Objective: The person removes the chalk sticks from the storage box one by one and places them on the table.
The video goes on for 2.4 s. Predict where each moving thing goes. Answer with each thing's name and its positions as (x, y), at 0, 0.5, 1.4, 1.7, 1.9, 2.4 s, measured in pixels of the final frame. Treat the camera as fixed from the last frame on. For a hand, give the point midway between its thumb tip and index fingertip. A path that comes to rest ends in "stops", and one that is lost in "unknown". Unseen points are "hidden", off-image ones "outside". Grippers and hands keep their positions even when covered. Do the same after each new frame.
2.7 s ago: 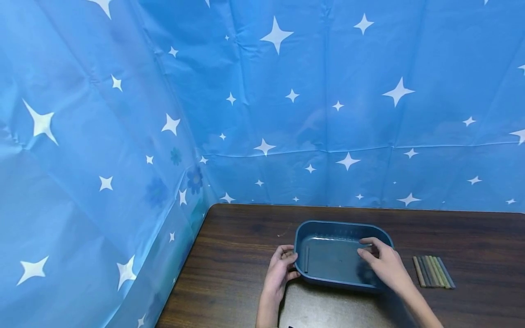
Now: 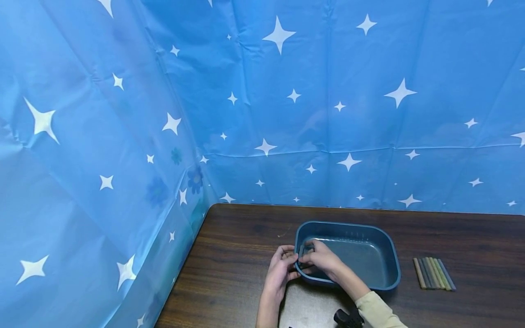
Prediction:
gray chalk stick: (303, 254) (301, 254) (343, 238) (365, 235) (377, 236) (417, 243)
right hand: (293, 245) (294, 245) (333, 228) (352, 225) (364, 226) (402, 233)

